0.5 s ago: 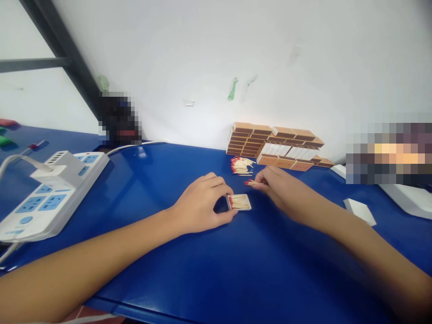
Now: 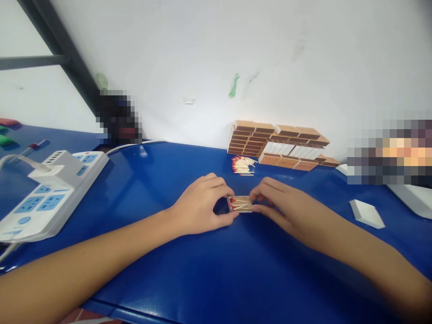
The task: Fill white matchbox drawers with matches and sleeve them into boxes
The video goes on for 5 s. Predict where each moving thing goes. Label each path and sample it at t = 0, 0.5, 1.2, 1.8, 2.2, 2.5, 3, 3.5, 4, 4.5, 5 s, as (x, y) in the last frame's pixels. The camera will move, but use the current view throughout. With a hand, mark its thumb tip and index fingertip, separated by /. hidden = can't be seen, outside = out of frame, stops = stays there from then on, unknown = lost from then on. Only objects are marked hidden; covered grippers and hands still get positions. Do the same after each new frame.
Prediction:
left hand: (238, 214)/(235, 201) (238, 214)/(237, 200) (239, 214)/(238, 201) (239, 214)/(239, 201) (239, 210)/(238, 207) (237, 206)/(237, 209) (239, 205)/(238, 207) (238, 209)/(237, 209) (238, 206)/(238, 207) (237, 211)/(240, 199) (237, 211)/(240, 197)

